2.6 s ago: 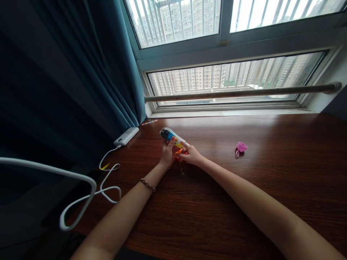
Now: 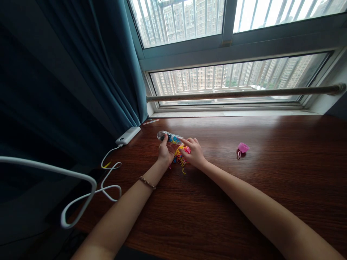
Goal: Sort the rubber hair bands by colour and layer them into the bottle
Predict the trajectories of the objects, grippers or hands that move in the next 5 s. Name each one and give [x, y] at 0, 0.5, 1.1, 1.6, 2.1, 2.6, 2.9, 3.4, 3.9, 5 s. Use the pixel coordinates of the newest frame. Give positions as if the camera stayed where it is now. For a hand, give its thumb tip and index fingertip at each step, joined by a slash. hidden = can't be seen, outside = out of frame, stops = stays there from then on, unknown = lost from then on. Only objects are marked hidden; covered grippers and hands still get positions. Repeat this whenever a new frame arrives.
clear plastic bottle: [171, 139] [175, 137] [170, 136] [170, 135] [166, 134] [167, 134] [168, 134] [166, 133] [175, 137] [163, 133]
left hand: [167, 134]/[172, 137] [174, 136]/[175, 135] [167, 133]/[169, 134] [168, 134]/[168, 133] [164, 133]/[163, 131] [173, 136]/[166, 128] [172, 135]/[165, 129] [167, 133]/[165, 131] [174, 135]/[176, 137] [162, 133]/[163, 131]
right hand: [181, 149]/[179, 139] [177, 155]/[175, 144] [177, 148]/[177, 150] [179, 148]/[181, 148] [178, 150]/[180, 150] [180, 149]/[180, 150] [181, 151]/[180, 150] [182, 148]/[180, 143] unknown

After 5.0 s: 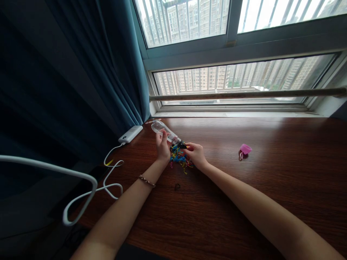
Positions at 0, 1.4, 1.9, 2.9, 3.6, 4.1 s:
clear plastic bottle: [166, 132] [169, 133] [189, 118] [208, 132] [197, 143] [210, 161]
left hand: [165, 132]/[166, 130] [166, 131]/[171, 133] [187, 148]/[184, 148] [181, 155]/[182, 156] [202, 156]/[198, 146] [208, 167]/[208, 156]
right hand: [181, 149]/[181, 146] [190, 137]/[189, 139] [198, 124]/[201, 120] [206, 130]/[208, 121] [194, 145]/[193, 129] [237, 136]/[239, 130]

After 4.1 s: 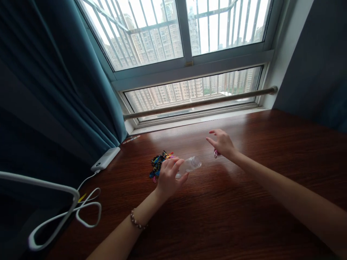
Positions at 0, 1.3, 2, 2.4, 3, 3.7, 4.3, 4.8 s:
pink bottle cap with loop: [216, 152] [207, 159] [209, 165] [207, 161] stops
right hand: [206, 139]/[207, 133] [206, 164]/[204, 155] [207, 164]/[205, 159] [208, 168]/[205, 154] [208, 164]/[205, 150] stops

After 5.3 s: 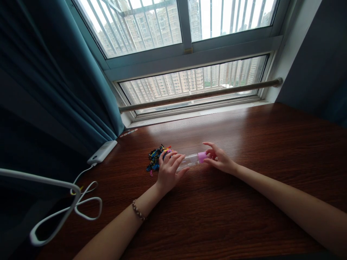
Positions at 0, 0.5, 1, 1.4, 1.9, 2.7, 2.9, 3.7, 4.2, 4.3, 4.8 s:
clear plastic bottle: [188, 160] [187, 160] [187, 161] [187, 162] [169, 150] [158, 134] stops
pink bottle cap with loop: [203, 157] [202, 157] [202, 158] [202, 157] [173, 138] [155, 124] stops
left hand: [187, 168]/[185, 157] [187, 168]/[186, 157] [188, 168]/[186, 158] [188, 169]/[185, 159] [172, 154]/[166, 148] [163, 133]/[157, 133] [163, 134]/[157, 134] [208, 202]/[215, 179] [204, 193]/[214, 177] [205, 193]/[214, 177] [173, 153]/[168, 142]
right hand: [205, 162]/[203, 144] [205, 162]/[202, 148] [203, 163]/[201, 156] [203, 162]/[202, 153] [203, 162]/[200, 152] [202, 164]/[199, 156] [202, 164]/[199, 156] [201, 216]/[189, 195] [201, 214]/[187, 190] [201, 214]/[187, 190] [199, 212]/[183, 184]

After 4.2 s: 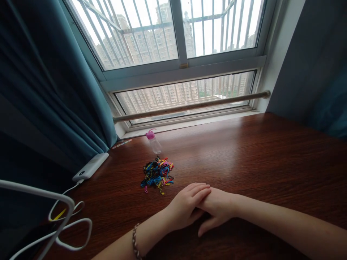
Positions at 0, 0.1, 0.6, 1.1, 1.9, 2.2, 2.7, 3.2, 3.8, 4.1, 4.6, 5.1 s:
pile of colourful rubber hair bands: [158, 174] [158, 174] [158, 174] [168, 172] [175, 174] [177, 173] [191, 177] [190, 168] [200, 160] [199, 163] stops
left hand: [204, 210]/[214, 191] [205, 211]/[214, 192] [170, 166]/[165, 154] [171, 167]/[164, 158] [160, 163]/[155, 158] [172, 159]/[172, 155] [201, 154]/[203, 151] [172, 202]/[159, 177] [201, 164]/[192, 151] [189, 154]/[187, 147] [180, 155]/[180, 152] [188, 149]/[189, 146]
right hand: [201, 237]/[185, 208] [201, 237]/[185, 208] [200, 235]/[181, 201] [200, 235]/[182, 203] [200, 235]/[182, 205] [199, 233]/[182, 204] [199, 232]/[183, 205] [193, 203]/[186, 181] [212, 150]/[209, 151] [213, 148]/[210, 149] [210, 152]/[207, 152] [210, 152]/[205, 156]

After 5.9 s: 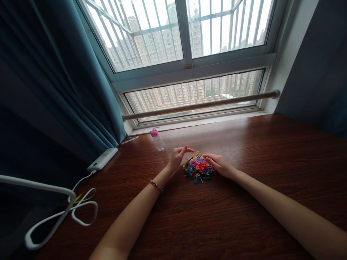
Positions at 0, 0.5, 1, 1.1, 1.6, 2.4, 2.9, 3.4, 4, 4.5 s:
clear plastic bottle: [158, 142] [158, 141] [181, 145] [184, 146] [209, 134] [215, 139] [215, 142] [208, 137] [192, 146] [197, 145]
pink bottle cap with loop: [154, 133] [154, 133] [177, 132] [182, 133] [208, 122] [215, 128] [216, 131] [212, 125] [202, 135] [207, 130]
left hand: [186, 146]/[191, 151] [162, 145]/[156, 142] [185, 148]/[181, 144] [188, 151]/[184, 145] [188, 151]/[184, 144] [189, 153]/[188, 146] [189, 154]/[189, 147] [192, 155]/[189, 145] [193, 153]/[187, 145] [196, 157]/[190, 146]
right hand: [207, 159]/[201, 157] [205, 163]/[201, 154] [195, 144]/[193, 146] [187, 145]/[187, 144] [207, 134]/[209, 134] [215, 141]/[214, 137] [217, 145]/[215, 140] [208, 142]/[206, 138] [194, 134]/[199, 138] [199, 135]/[208, 138]

